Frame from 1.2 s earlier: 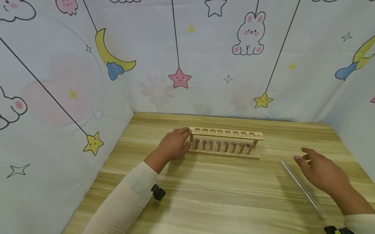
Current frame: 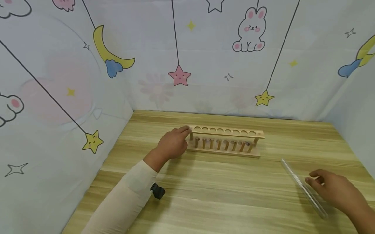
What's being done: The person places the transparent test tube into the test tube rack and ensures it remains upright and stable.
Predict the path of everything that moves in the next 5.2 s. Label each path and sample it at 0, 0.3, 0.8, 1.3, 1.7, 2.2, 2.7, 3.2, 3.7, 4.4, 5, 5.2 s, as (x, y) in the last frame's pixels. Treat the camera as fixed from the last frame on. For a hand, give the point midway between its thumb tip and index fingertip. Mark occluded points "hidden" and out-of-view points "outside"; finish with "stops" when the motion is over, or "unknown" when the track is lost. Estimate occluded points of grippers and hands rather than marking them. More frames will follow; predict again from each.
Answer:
transparent test tube: (304, 188) (304, 188) (304, 188) (304, 189) (302, 188) (300, 188) (303, 181) (309, 172) (314, 162) (316, 150) (313, 142) (312, 140)
right hand: (300, 176) (299, 184) (297, 187) (297, 188) (299, 192) (302, 195) (303, 192) (302, 182) (303, 170) (300, 160) (295, 151) (295, 150)

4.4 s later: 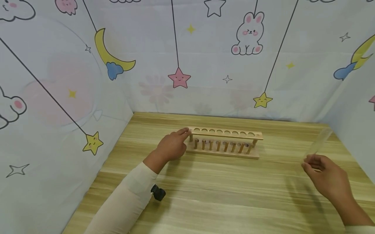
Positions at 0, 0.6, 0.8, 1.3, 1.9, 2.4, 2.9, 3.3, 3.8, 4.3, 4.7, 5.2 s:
transparent test tube: (313, 151) (311, 143) (310, 140) (306, 136) (300, 131) (298, 128) (295, 126) (292, 124) (289, 122) (287, 120) (285, 119) (283, 118)
right hand: (298, 160) (293, 152) (293, 151) (289, 147) (286, 143) (283, 139) (281, 136) (278, 135) (276, 133) (273, 132) (271, 131) (269, 130)

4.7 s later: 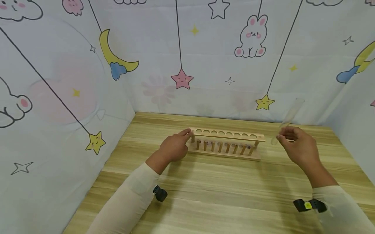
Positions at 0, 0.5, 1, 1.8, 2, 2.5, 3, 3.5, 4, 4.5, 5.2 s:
transparent test tube: (287, 122) (285, 121) (283, 120) (279, 118) (278, 118) (275, 117) (273, 117) (270, 116) (268, 116) (266, 116) (264, 116)
right hand: (273, 133) (272, 132) (270, 131) (266, 129) (265, 129) (263, 128) (261, 128) (260, 127) (258, 128) (256, 128) (254, 127)

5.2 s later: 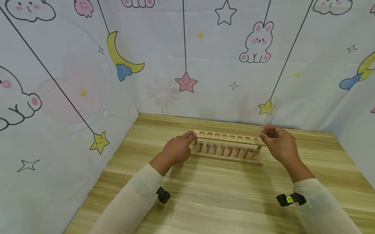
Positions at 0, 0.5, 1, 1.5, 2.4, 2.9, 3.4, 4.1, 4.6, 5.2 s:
transparent test tube: (268, 121) (267, 120) (266, 121) (265, 120) (262, 120) (261, 120) (260, 120) (257, 119) (256, 119) (254, 119)
right hand: (258, 132) (256, 132) (255, 131) (254, 131) (252, 130) (250, 130) (250, 131) (248, 130) stops

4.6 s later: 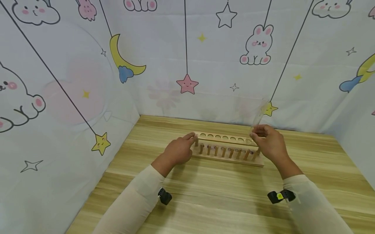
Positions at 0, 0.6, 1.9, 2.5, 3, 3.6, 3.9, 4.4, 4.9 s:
transparent test tube: (256, 120) (254, 120) (251, 120) (248, 119) (245, 119) (243, 119) (242, 120) (241, 122) (239, 125)
right hand: (247, 131) (246, 131) (242, 130) (239, 130) (238, 129) (235, 130) (234, 130) (233, 130) (231, 130)

